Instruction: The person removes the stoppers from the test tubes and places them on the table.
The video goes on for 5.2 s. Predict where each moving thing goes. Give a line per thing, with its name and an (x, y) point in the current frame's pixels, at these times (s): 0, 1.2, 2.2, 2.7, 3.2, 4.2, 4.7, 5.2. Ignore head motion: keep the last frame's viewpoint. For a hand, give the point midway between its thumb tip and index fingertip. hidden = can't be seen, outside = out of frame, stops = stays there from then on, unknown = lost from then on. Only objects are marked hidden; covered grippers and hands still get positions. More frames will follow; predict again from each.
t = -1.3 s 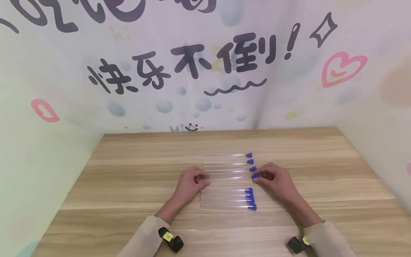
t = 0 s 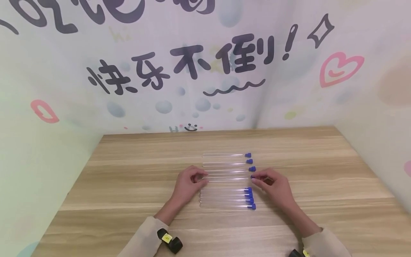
blue stopper: (249, 190) (249, 188) (252, 183) stops
left hand: (208, 178) (206, 187) (206, 185) (208, 185) (209, 187) (206, 183) stops
right hand: (253, 178) (249, 189) (250, 184) stops

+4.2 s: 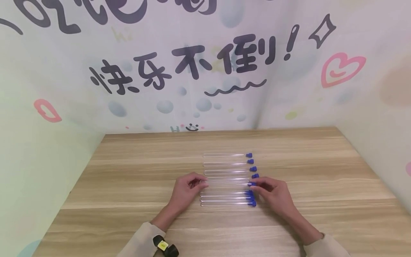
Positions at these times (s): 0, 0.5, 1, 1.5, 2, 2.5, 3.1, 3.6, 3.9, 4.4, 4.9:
blue stopper: (252, 184) (252, 185) (253, 184) (253, 183) (252, 182) (252, 183) (261, 177) (259, 181) stops
right hand: (250, 185) (250, 187) (251, 185) (251, 184) (250, 183) (251, 185) (259, 179) (259, 182) stops

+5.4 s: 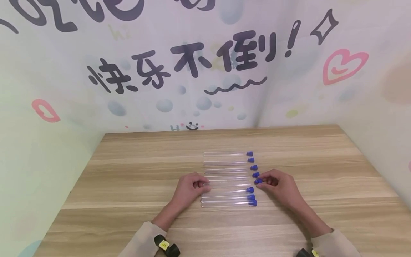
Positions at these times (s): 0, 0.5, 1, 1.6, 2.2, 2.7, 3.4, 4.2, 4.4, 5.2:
right hand: (258, 182) (258, 182) (258, 182) (257, 182) (252, 190) (251, 192) (249, 194) (251, 187) stops

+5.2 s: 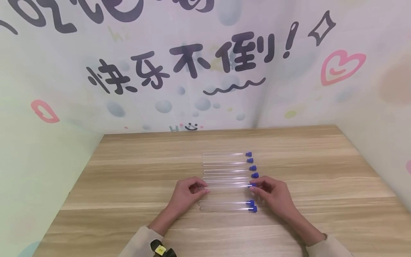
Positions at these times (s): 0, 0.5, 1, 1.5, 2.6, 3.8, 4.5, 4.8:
blue stopper: (252, 186) (253, 184) (254, 184) (254, 184) (254, 184) (254, 185) (261, 182) (259, 189)
right hand: (250, 186) (251, 186) (251, 185) (252, 185) (252, 185) (253, 185) (259, 183) (258, 190)

